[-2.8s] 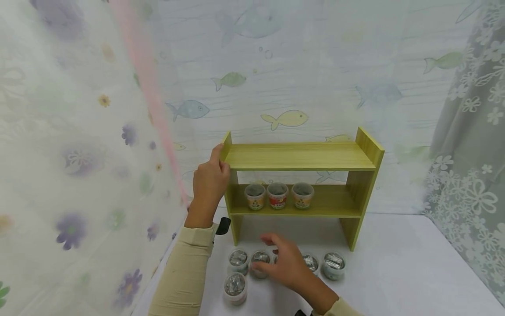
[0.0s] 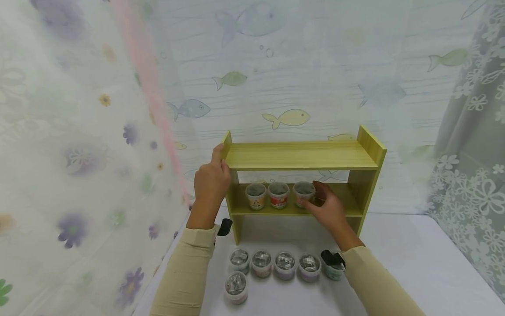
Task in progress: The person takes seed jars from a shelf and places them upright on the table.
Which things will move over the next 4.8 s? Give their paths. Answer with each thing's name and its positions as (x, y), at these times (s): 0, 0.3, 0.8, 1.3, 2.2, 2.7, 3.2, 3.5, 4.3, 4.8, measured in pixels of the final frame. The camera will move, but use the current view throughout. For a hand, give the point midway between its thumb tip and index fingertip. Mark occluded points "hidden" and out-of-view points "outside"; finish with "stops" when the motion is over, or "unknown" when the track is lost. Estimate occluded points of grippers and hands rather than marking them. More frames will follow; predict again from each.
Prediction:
seed jar with yellow label: (304, 194) (304, 194) (305, 195) (305, 196) (304, 201) (301, 207) (297, 217) (291, 226) (276, 251) (267, 266)
right hand: (304, 190) (303, 190) (306, 188) (303, 190) (300, 197) (299, 202) (293, 214) (287, 224) (271, 249) (262, 264)

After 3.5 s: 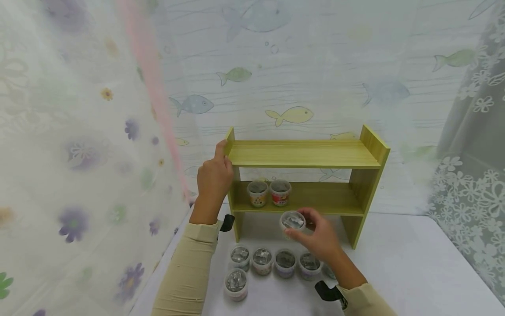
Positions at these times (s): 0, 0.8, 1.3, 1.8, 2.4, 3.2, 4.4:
seed jar with yellow label: (293, 224) (277, 248) (268, 263) (263, 273) (262, 282) stops
right hand: (289, 221) (271, 246) (263, 261) (258, 273) (257, 281) (257, 282) (269, 241)

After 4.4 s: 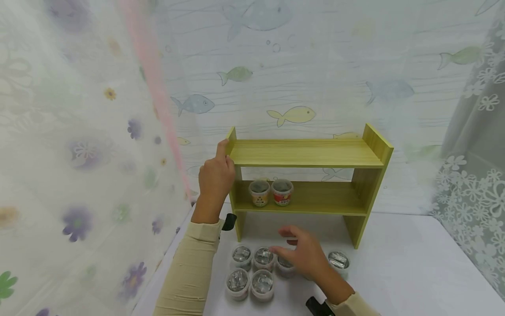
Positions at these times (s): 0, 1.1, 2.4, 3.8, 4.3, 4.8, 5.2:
seed jar with red label: (282, 192) (281, 192) (284, 196) (290, 208) (289, 219) (289, 240) (288, 253)
right hand: (271, 240) (283, 182) (281, 191) (287, 206) (286, 219) (285, 239) (286, 253)

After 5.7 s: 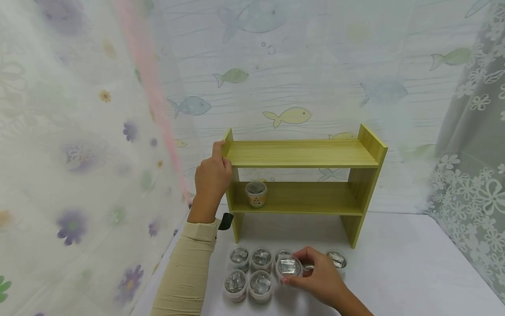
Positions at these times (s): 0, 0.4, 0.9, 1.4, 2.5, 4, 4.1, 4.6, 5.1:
seed jar with red label: (289, 269) (289, 276) (289, 284) (288, 285) (287, 286) (289, 290) stops
right hand: (286, 269) (287, 278) (286, 283) (286, 284) (284, 285) (268, 219) (266, 214) (259, 191) (253, 186)

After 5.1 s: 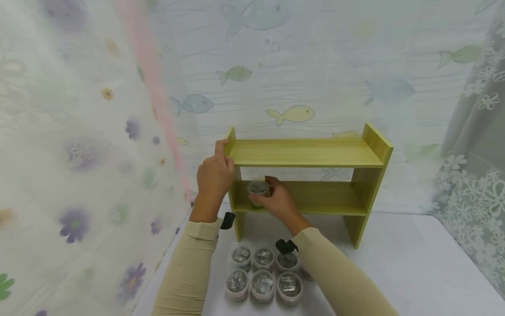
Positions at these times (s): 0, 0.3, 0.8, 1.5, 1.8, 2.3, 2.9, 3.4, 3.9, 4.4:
seed jar with yellow label: (259, 192) (259, 192) (262, 195) (267, 201) (271, 205) (281, 213) (297, 225) (320, 253) (331, 273) (334, 292)
right hand: (255, 185) (254, 187) (257, 190) (262, 197) (266, 201) (275, 211) (292, 223) (313, 250) (324, 268) (327, 288)

